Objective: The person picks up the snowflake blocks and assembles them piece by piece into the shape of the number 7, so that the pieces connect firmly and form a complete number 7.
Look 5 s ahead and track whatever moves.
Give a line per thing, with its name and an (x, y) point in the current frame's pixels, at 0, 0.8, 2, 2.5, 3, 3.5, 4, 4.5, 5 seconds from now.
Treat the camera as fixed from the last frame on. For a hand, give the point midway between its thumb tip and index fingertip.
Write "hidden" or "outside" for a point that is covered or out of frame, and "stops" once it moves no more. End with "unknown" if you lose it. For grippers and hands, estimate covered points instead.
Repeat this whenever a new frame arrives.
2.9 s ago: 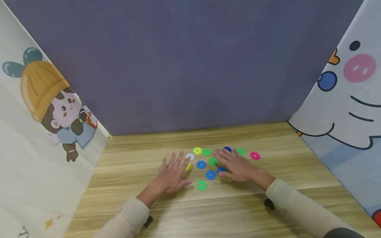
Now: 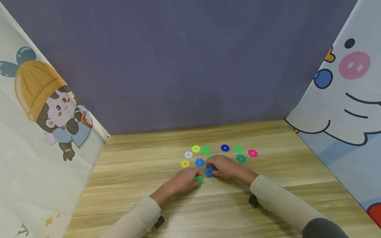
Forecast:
light green snowflake block: (199, 180) (198, 171) stops
left hand: (202, 183) (201, 173) (203, 174) (202, 172) (203, 173) (204, 173) (203, 173) stops
right hand: (210, 173) (210, 172) (208, 174) (208, 172) (209, 173) (209, 173) (207, 174) (209, 171) (216, 165)

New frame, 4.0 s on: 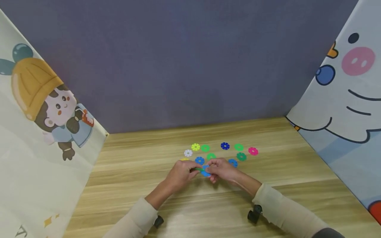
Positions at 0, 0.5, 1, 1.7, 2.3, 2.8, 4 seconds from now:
right hand: (207, 172) (209, 169) (216, 164) (219, 168) (220, 168) (221, 166) (215, 169)

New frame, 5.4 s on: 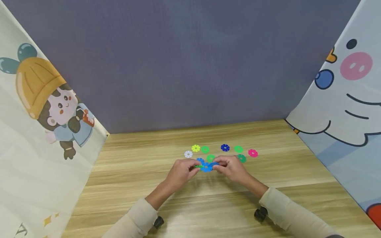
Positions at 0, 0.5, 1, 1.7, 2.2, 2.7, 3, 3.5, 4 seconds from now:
blue snowflake block: (207, 168) (207, 171) (207, 172) (204, 175) (197, 172) stops
blue snowflake block: (214, 164) (214, 168) (214, 168) (211, 170) (204, 170) stops
left hand: (202, 169) (202, 173) (205, 172) (212, 173) (207, 172) stops
right hand: (214, 168) (214, 171) (215, 172) (211, 174) (217, 168) (230, 164) stops

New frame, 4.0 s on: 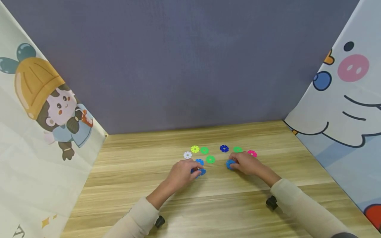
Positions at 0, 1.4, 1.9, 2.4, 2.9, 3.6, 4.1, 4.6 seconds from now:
blue snowflake block: (231, 164) (213, 170) (212, 172) (213, 171) (211, 172) (210, 172) (208, 173) (205, 173)
right hand: (231, 166) (215, 172) (214, 173) (213, 173) (211, 173) (225, 164) (238, 159) (242, 158)

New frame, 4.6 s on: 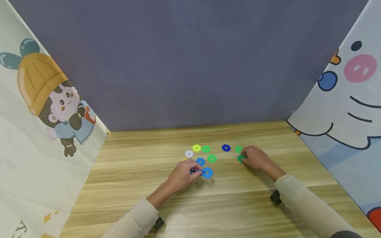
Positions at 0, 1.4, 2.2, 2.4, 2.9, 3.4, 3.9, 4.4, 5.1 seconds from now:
dark green snowflake block: (242, 159) (237, 163) (222, 168) (221, 169) (218, 170) (218, 168) (218, 167) (217, 166) (215, 167)
right hand: (244, 158) (239, 162) (225, 170) (223, 171) (220, 172) (219, 170) stops

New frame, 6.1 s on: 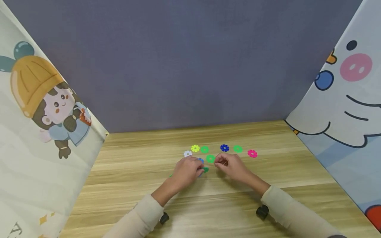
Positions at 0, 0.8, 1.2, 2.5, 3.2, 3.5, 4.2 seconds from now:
dark green snowflake block: (205, 170) (194, 178) (192, 178) (196, 179) (198, 179) stops
pink snowflake block: (252, 153) (252, 153) (249, 163) (236, 168) (215, 177) (210, 179) (206, 181)
left hand: (205, 172) (194, 180) (193, 179) (195, 181) (198, 181) stops
right hand: (217, 165) (246, 161) (250, 163) (240, 166) (217, 176) (212, 178) (208, 179)

